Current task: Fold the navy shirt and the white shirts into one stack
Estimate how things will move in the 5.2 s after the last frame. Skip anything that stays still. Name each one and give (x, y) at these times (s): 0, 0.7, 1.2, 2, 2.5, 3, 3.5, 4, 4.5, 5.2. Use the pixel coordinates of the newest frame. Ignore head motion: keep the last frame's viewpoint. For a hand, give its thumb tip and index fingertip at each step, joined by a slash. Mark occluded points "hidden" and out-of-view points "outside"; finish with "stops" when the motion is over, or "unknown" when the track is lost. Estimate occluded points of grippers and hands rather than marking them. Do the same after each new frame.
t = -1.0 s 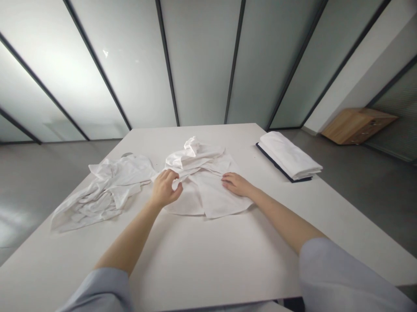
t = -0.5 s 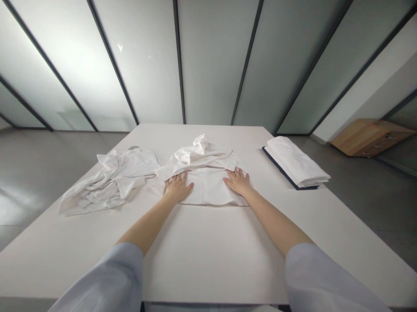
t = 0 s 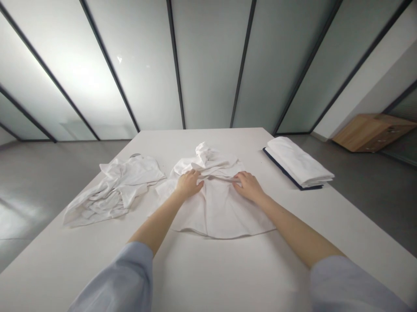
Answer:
white button-up shirt: (212, 191) (211, 191) (209, 189) (208, 186) (209, 185) (209, 188) (212, 197) (212, 202) (212, 205) (213, 202)
left hand: (202, 182)/(200, 175) (186, 170)/(188, 175) (167, 165)/(156, 158) (177, 173)/(176, 169) (182, 171)/(184, 165) (176, 178)/(178, 177) (190, 166)/(188, 160) (195, 174)/(185, 167) (198, 164)/(200, 159) (206, 176)/(197, 169)
right hand: (234, 184)/(234, 179) (236, 184)/(233, 174) (237, 184)/(234, 177) (247, 152)/(244, 155) (249, 163)/(246, 162) (228, 185)/(228, 174) (229, 179)/(230, 173) (230, 186)/(231, 175) (218, 165)/(218, 160) (222, 184)/(226, 174)

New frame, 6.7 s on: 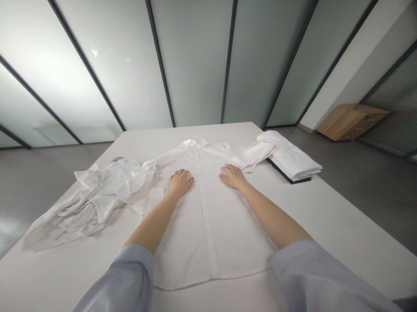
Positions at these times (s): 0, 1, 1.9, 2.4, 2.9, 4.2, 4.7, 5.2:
left hand: (191, 179)/(189, 174) (191, 181)/(189, 174) (197, 177)/(198, 178) (177, 173)/(175, 167) (176, 185)/(179, 180) (163, 207)/(171, 190) (178, 183)/(177, 178) (190, 191)/(188, 180)
right hand: (221, 175)/(221, 169) (246, 162)/(244, 162) (224, 170)/(227, 178) (241, 163)/(241, 162) (240, 164)/(239, 163) (241, 161)/(237, 161) (230, 169)/(232, 162) (231, 171)/(232, 164)

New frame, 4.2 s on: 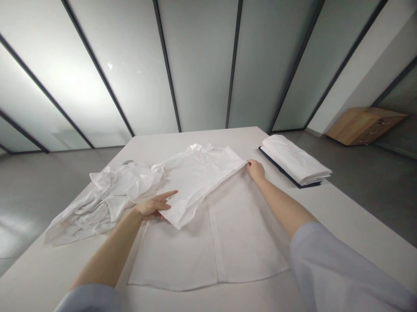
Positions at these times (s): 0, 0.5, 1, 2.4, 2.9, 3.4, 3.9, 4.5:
white button-up shirt: (208, 198) (211, 198) (212, 199) (210, 199) (211, 193) (210, 189) stops
left hand: (171, 208)/(177, 192) (184, 185)/(184, 180) (196, 193)/(194, 183) (190, 189)/(187, 180) (194, 182)/(190, 173) (192, 179)/(189, 179) (189, 184)/(188, 185) (189, 185)/(189, 184)
right hand: (247, 165)/(243, 165) (236, 172)/(237, 166) (237, 175)/(238, 168) (234, 175)/(236, 169) (234, 170)/(236, 165) (221, 182)/(221, 176) stops

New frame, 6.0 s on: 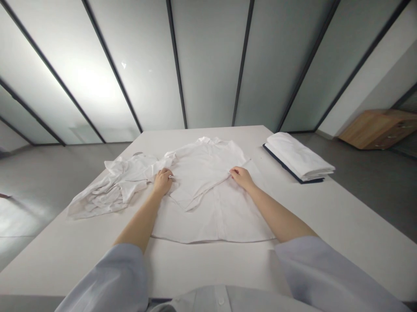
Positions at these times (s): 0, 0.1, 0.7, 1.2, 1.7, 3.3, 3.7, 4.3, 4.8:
white button-up shirt: (211, 184) (211, 182) (213, 183) (214, 183) (215, 184) (216, 208) (214, 204) (214, 200) (212, 203)
left hand: (168, 179)/(174, 177) (165, 174)/(171, 171) (203, 152)/(203, 141) (192, 173)/(190, 159) (178, 166)/(184, 161) (178, 152)/(174, 150) unknown
right hand: (231, 171)/(229, 174) (230, 172)/(228, 175) (223, 152)/(219, 150) (255, 175)/(254, 169) (256, 201)/(252, 205) (241, 177)/(239, 175) (240, 180)/(238, 176) (233, 171)/(234, 164) (234, 175)/(236, 168)

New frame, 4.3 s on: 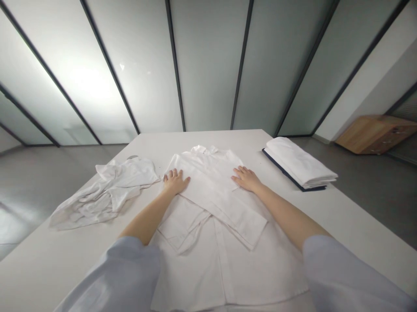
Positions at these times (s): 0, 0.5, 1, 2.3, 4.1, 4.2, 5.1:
white button-up shirt: (212, 208) (209, 211) (210, 211) (210, 218) (209, 228) stops
left hand: (189, 178)/(182, 172) (185, 179)/(182, 174) (183, 181)/(181, 176) (172, 163)/(171, 164) (192, 167)/(191, 165) (192, 165)/(192, 162) (189, 160)/(186, 154)
right hand: (232, 177)/(233, 169) (233, 181)/(234, 174) (233, 181)/(234, 175) (237, 160)/(239, 161) (220, 165)/(221, 166) (220, 164)/(221, 163) (222, 158)/(221, 156)

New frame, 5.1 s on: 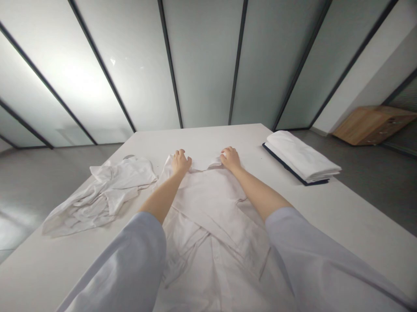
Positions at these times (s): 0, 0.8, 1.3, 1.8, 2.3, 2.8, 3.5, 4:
white button-up shirt: (211, 225) (209, 223) (208, 204) (209, 186) (209, 184) stops
left hand: (188, 158)/(185, 152) (199, 175)/(189, 165) (200, 172)/(191, 166) (205, 183)/(196, 177) (202, 180)/(195, 176) (198, 188)/(196, 181) (197, 195)/(195, 187) (201, 200)/(198, 188)
right hand: (222, 155)/(220, 153) (211, 165)/(215, 158) (212, 178)/(215, 174) (216, 170)/(218, 164) (222, 180)/(221, 175) (225, 181)/(226, 182) (223, 193)/(224, 183) (224, 191)/(226, 180)

